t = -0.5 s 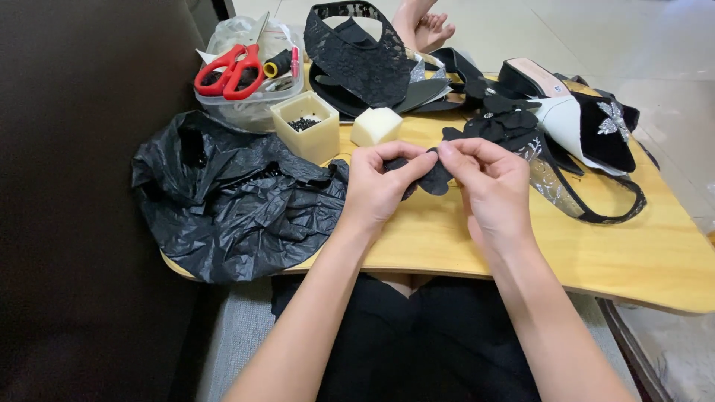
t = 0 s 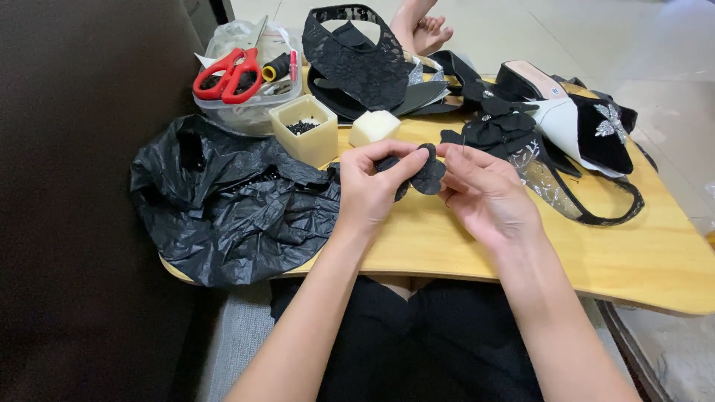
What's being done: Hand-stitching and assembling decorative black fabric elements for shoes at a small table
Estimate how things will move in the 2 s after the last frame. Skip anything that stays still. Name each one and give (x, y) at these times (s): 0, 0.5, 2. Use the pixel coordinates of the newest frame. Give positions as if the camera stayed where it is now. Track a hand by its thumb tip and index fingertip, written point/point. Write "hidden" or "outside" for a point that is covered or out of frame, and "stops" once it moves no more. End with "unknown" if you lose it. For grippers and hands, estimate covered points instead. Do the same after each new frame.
black fabric flower: (419, 171) (412, 165) (407, 153)
left hand: (426, 149)/(425, 148) (415, 145)/(415, 145) (365, 132)/(394, 137)
right hand: (447, 149)/(437, 143) (473, 144)/(475, 128) (418, 137)/(424, 144)

